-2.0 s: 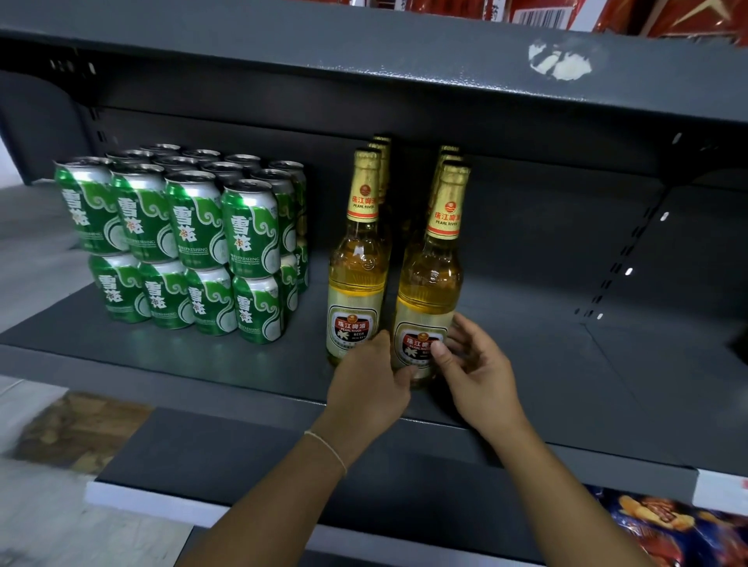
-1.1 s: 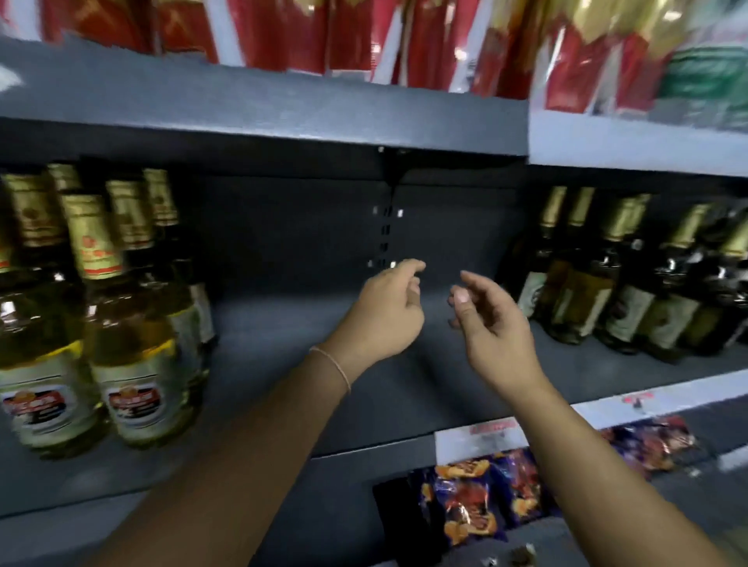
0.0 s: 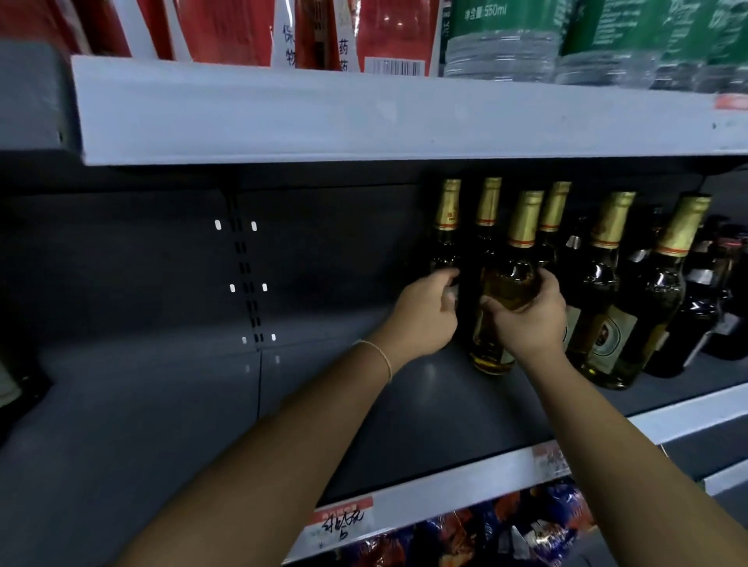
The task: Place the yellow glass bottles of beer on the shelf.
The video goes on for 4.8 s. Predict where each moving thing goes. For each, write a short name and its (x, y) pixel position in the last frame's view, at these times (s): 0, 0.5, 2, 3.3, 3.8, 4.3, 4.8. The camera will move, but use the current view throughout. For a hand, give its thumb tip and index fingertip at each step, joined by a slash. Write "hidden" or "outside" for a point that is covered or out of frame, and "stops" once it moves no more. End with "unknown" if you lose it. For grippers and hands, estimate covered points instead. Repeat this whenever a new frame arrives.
yellow glass beer bottle: (506, 297) (439, 327) (100, 327) (98, 315) (86, 314) (75, 315) (69, 317)
left hand: (448, 295)/(453, 270) (413, 383)/(407, 313) (81, 407)/(54, 364) (70, 392)/(34, 358) (55, 416)/(53, 366) stops
right hand: (480, 297)/(534, 270) (422, 348)/(446, 295) outside/(45, 294) (88, 383)/(103, 347) (63, 370)/(107, 339) (68, 369)/(103, 337) (65, 372)/(100, 338)

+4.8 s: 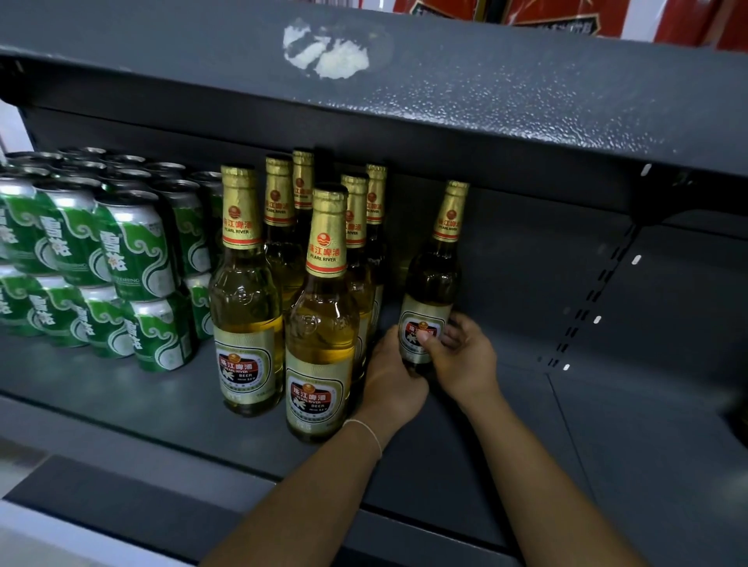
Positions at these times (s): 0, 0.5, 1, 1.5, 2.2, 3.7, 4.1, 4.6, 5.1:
yellow glass beer bottle: hidden hidden outside outside outside (516, 357) (450, 336) (432, 325) (431, 322)
left hand: (415, 370)/(414, 328) (418, 372)/(412, 329) (632, 358)/(628, 334) outside outside/(742, 367) (519, 453)/(492, 384) (445, 420)/(429, 359) (424, 409)/(414, 367) (409, 412)/(389, 355)
right hand: (420, 336)/(440, 315) (432, 330)/(458, 310) (696, 357)/(702, 338) outside outside (503, 396)/(519, 359) (427, 371)/(453, 336) (406, 348)/(437, 318) (426, 395)/(434, 363)

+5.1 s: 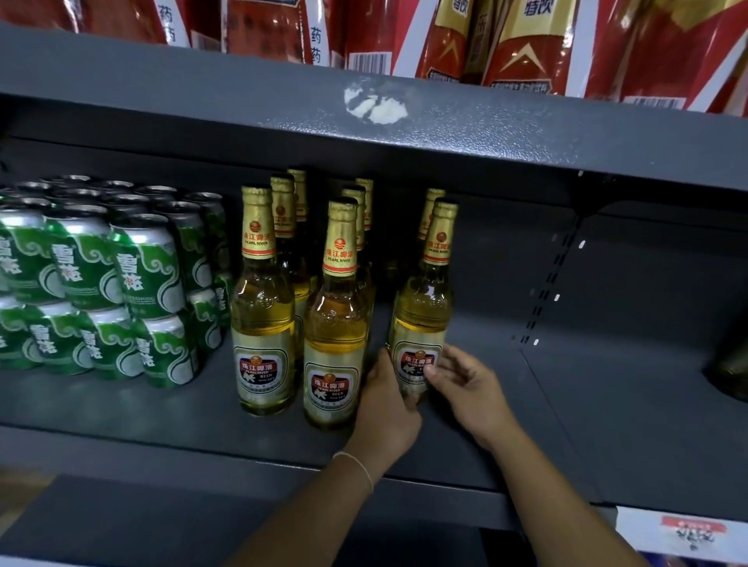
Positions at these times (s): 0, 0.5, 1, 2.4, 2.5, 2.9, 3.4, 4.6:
left hand: (413, 394)/(389, 346) (407, 396)/(390, 349) (409, 393)/(387, 349) (611, 334)/(606, 322) (666, 331)/(659, 326) outside outside outside
right hand: (426, 376)/(429, 348) (425, 371)/(426, 343) (424, 371)/(425, 342) (648, 354)/(639, 336) (705, 356)/(698, 339) outside outside outside

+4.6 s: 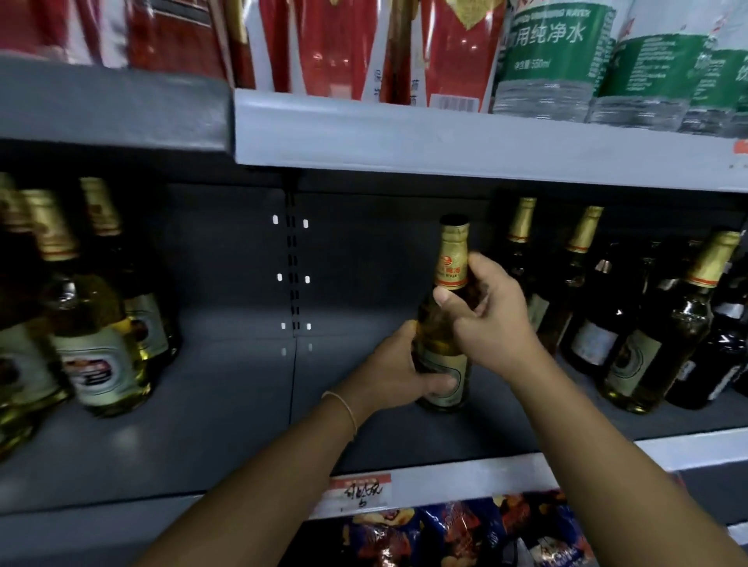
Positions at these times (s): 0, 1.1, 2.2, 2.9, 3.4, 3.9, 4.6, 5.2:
yellow glass beer bottle: (131, 292) (131, 292) (131, 292) (131, 292) (131, 292) (66, 261) (77, 262) (119, 270)
yellow glass beer bottle: (89, 325) (89, 325) (89, 325) (93, 297) (96, 293) (117, 291) (117, 291) (90, 298)
yellow glass beer bottle: (446, 327) (72, 353) (81, 350) (84, 347) (79, 347) (76, 347) (81, 345) (66, 348)
left hand: (454, 383)/(439, 334) (92, 403)/(73, 353) (61, 455)/(50, 402) (66, 452)/(49, 393) (67, 447)/(42, 388) (69, 448)/(44, 394) (72, 448)/(44, 389) (65, 447)/(44, 397)
right hand: (435, 290)/(439, 275) (4, 313)/outside (41, 427)/(70, 382) (128, 399)/(125, 368) (132, 399)/(134, 361) (155, 343)/(169, 311) (136, 344)/(122, 328) (117, 396)/(110, 350)

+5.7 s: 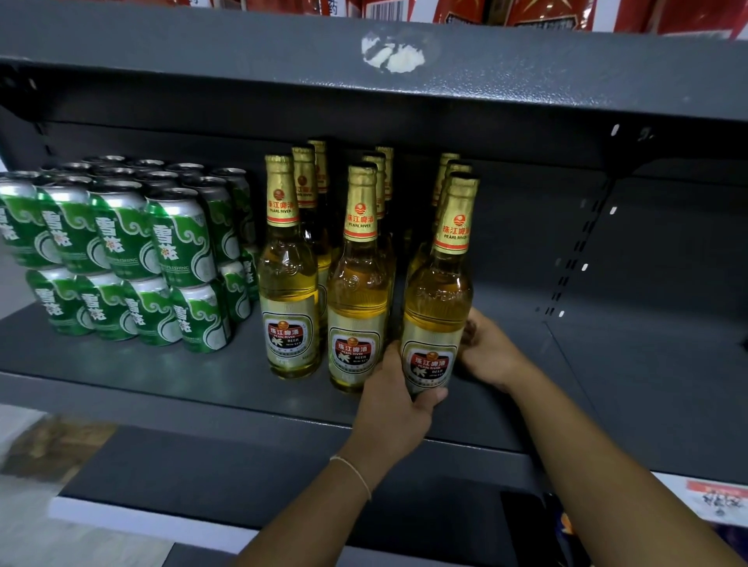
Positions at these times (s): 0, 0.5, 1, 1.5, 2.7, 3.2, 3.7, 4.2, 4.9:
yellow glass beer bottle: (423, 263) (443, 269) stops
yellow glass beer bottle: hidden hidden outside outside outside outside (614, 314) (528, 290) (508, 276)
left hand: (445, 388)/(419, 345) (469, 384)/(450, 391) (747, 318)/(738, 275) outside outside outside (632, 377)/(606, 323) (548, 345)/(519, 305) (536, 330)/(497, 296)
right hand: (450, 357)/(434, 315) (477, 348)/(479, 309) (713, 326)/(720, 289) outside outside outside (643, 270)/(639, 235) (543, 262)/(536, 228) (515, 305)/(523, 268)

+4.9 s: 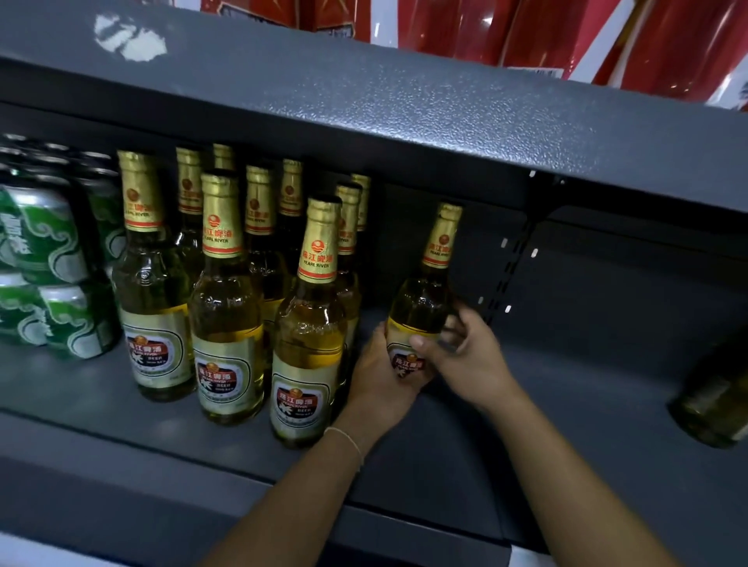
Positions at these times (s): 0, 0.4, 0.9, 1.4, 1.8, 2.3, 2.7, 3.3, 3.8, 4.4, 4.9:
yellow glass beer bottle: (418, 310) (407, 298) stops
yellow glass beer bottle: (718, 395) (718, 395) (718, 395) (718, 395) (718, 395) (718, 395) outside (720, 373) (645, 367) (536, 347) (452, 334)
left hand: (436, 372)/(405, 330) (408, 385)/(384, 343) (398, 378)/(373, 328) (399, 380)/(372, 329) (423, 370)/(404, 319) (599, 343)/(589, 320) (742, 369)/(721, 348) (715, 397)/(703, 360) (708, 447)/(659, 378) (569, 429)/(528, 373) (465, 413)/(440, 358)
right hand: (414, 343)/(430, 303) (399, 319)/(408, 294) (399, 309)/(404, 304) (398, 309)/(405, 301) (431, 314)/(449, 299) (663, 350)/(675, 335) outside (736, 373)/outside (673, 357)/(683, 354) (546, 333)/(559, 339) (442, 356)/(464, 325)

